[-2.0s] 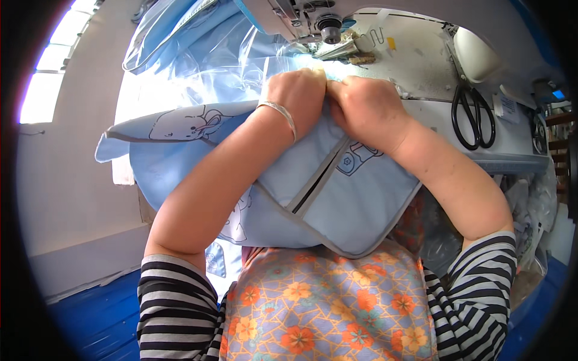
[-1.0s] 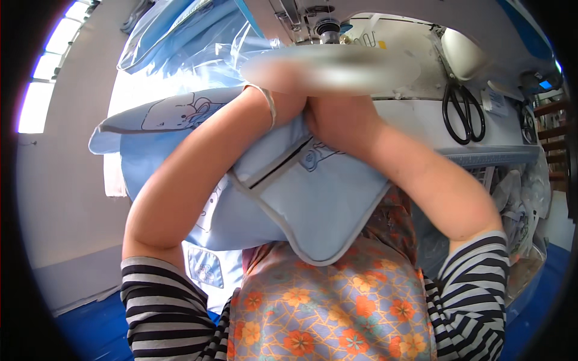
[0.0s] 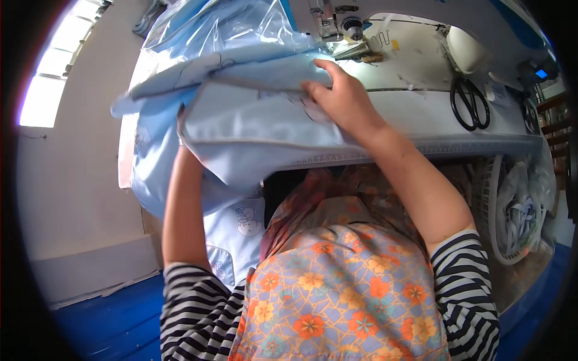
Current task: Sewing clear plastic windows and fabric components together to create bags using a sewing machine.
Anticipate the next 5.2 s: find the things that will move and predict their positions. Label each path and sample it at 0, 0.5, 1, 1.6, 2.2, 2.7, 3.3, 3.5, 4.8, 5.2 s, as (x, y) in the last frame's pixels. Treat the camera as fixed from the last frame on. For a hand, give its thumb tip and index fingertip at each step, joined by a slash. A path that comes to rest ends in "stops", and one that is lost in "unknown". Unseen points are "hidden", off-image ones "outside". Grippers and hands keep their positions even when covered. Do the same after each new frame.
light blue fabric bag with cartoon print and zipper: (239, 117) (229, 105) (239, 117) (228, 147) (221, 139) (234, 155) (218, 142) (222, 134) (224, 117) (225, 125)
clear plastic sheet: (239, 27) (239, 27) (239, 27) (239, 27) (226, 46) (141, 199) (282, 212) (293, 192) (282, 133) (258, 134)
left hand: (202, 122)/(202, 109) (185, 69)/(196, 65) (189, 63)/(189, 62) (184, 98)/(182, 80) (176, 74)/(175, 66) (83, 325)/(70, 302) (350, 148)/(347, 128) (333, 105)/(330, 87) (275, 130)/(261, 102) (251, 111)/(253, 82)
right hand: (309, 87)/(312, 71) (266, 130)/(261, 103) (242, 216)/(258, 204) (342, 131)/(340, 122) (276, 129)/(270, 105) (281, 112)/(275, 97) (337, 156)/(341, 166) (342, 167)/(347, 177) (343, 155)/(325, 145) (299, 151)/(285, 141)

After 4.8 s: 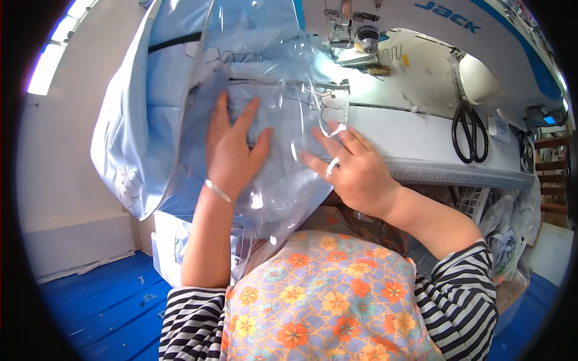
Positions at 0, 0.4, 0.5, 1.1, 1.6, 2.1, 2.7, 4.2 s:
light blue fabric bag with cartoon print and zipper: (212, 113) (213, 118) (214, 113) (196, 123) (202, 118) (203, 122) stops
clear plastic sheet: (271, 140) (245, 132) (255, 137) (252, 163) (260, 161) (262, 159) (276, 155) (274, 160)
black-handled scissors: (467, 117) (467, 117) (467, 117) (467, 117) (467, 117) (464, 116) (360, 128) (344, 111)
left hand: (264, 133)/(254, 101) (242, 107)/(249, 76) (245, 130)/(248, 97) (318, 103)/(329, 79) (329, 106)/(333, 82) (332, 99)/(329, 95) (332, 80)/(332, 76) (330, 75)/(331, 73)
right hand: (332, 169)/(314, 156) (287, 158)/(274, 146) (300, 170)/(285, 157) (325, 205)/(303, 189) (330, 160)/(318, 152) (471, 139)/(479, 118) (329, 113)/(354, 124) (321, 89)/(340, 109)

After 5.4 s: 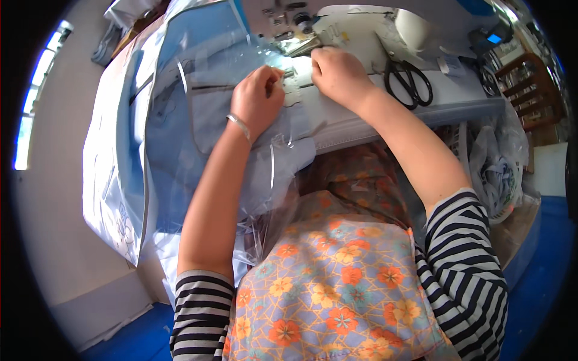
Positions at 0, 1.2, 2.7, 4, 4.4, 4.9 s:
light blue fabric bag with cartoon print and zipper: (185, 135) (166, 139) (166, 139) (166, 139) (166, 139) (179, 136)
clear plastic sheet: (248, 153) (286, 158) (286, 158) (211, 128) (199, 141) (229, 137)
pale grey fabric strip: hidden (488, 166) (441, 101) hidden hidden hidden
left hand: (277, 85)/(276, 81) (262, 111)/(274, 93) (446, 96)/(435, 97) (292, 157)/(296, 149) (264, 126)/(257, 109) (275, 72)/(274, 70)
right hand: (318, 67)/(322, 67) (489, 165)/(485, 168) (466, 113)/(462, 117) (257, 116)/(252, 108) (268, 149)/(254, 141) (315, 150)/(303, 140)

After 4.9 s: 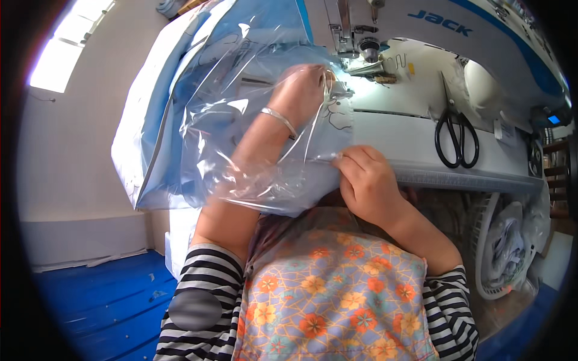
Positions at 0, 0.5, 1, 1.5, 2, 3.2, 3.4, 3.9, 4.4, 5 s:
light blue fabric bag with cartoon print and zipper: (221, 113) (219, 120) (221, 126) (205, 125) (222, 118) stops
clear plastic sheet: (266, 135) (265, 140) (270, 146) (275, 171) (276, 143) (281, 139) (279, 140) (280, 137) (275, 132) (276, 131)
left hand: (330, 84)/(330, 81) (337, 85)/(335, 84) (330, 106)/(331, 93) (338, 118)/(358, 107) (339, 113)/(341, 99) (329, 102)/(339, 79) (331, 102)/(340, 80) (335, 98)/(341, 82) (338, 101)/(343, 85) (337, 101)/(343, 89)
right hand: (345, 176)/(337, 163) (342, 129)/(341, 122) (350, 118)/(344, 109) (350, 118)/(344, 114) (348, 182)/(334, 165) (361, 95)/(354, 79) (363, 89)/(357, 76) (364, 85)/(357, 71) (372, 101)/(362, 83) (385, 56)/(389, 49)

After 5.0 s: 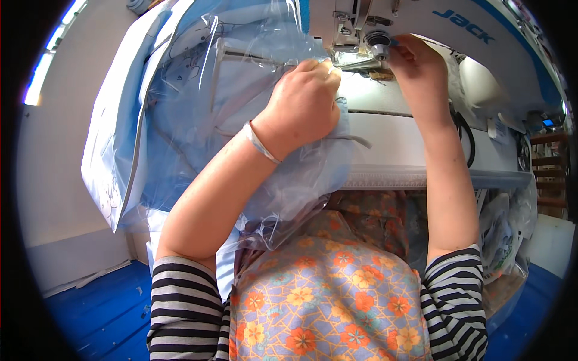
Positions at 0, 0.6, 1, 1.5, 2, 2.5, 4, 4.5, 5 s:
light blue fabric bag with cartoon print and zipper: (199, 117) (193, 126) (196, 122) (188, 120) (192, 141) (212, 154) (215, 116) (222, 111) (202, 132)
clear plastic sheet: (257, 135) (253, 138) (250, 125) (259, 142) (265, 169) (267, 150) (252, 114) (259, 111) (241, 117)
left hand: (327, 100)/(333, 86) (326, 130)/(332, 119) (332, 120)/(331, 119) (331, 100)/(327, 100) (330, 115)/(333, 104) (323, 84)/(325, 79) (331, 99)/(336, 75) (326, 103)/(338, 78) (305, 147)/(312, 112)
right hand: (382, 51)/(386, 44) (345, 187)/(334, 175) (335, 168)/(328, 156) (340, 138)/(332, 125) (335, 191)/(332, 158) (328, 115)/(321, 109) (304, 206)/(297, 198) (310, 204)/(301, 191) (298, 195)/(288, 181)

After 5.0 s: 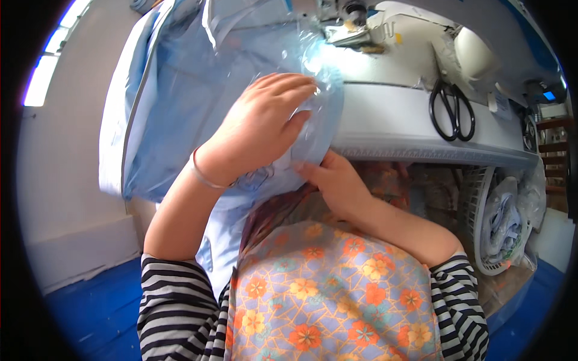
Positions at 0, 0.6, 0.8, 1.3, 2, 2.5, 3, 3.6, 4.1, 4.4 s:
light blue fabric bag with cartoon print and zipper: (203, 104) (199, 124) (196, 124) (189, 153) (211, 124) (189, 144) (189, 144) (192, 100) (204, 107) (202, 98)
clear plastic sheet: (239, 90) (236, 99) (231, 108) (228, 146) (253, 118) (243, 125) (229, 127) (231, 118) (233, 115) (230, 106)
left hand: (300, 116)/(306, 83) (205, 96)/(203, 81) (191, 101)/(190, 98) (134, 85)/(136, 80) (212, 102)/(199, 78) (177, 85)/(177, 87) (163, 14)/(161, 15) (317, 80)/(326, 65) (321, 92)/(329, 70) (329, 90)/(333, 70)
right hand: (295, 165)/(286, 153) (260, 192)/(259, 187) (273, 194)/(281, 194) (287, 183)/(278, 189) (308, 187)/(304, 174) (290, 171)/(299, 161) (274, 241)/(264, 245) (311, 156)/(286, 132) (318, 179)/(299, 166) (322, 157)/(312, 149)

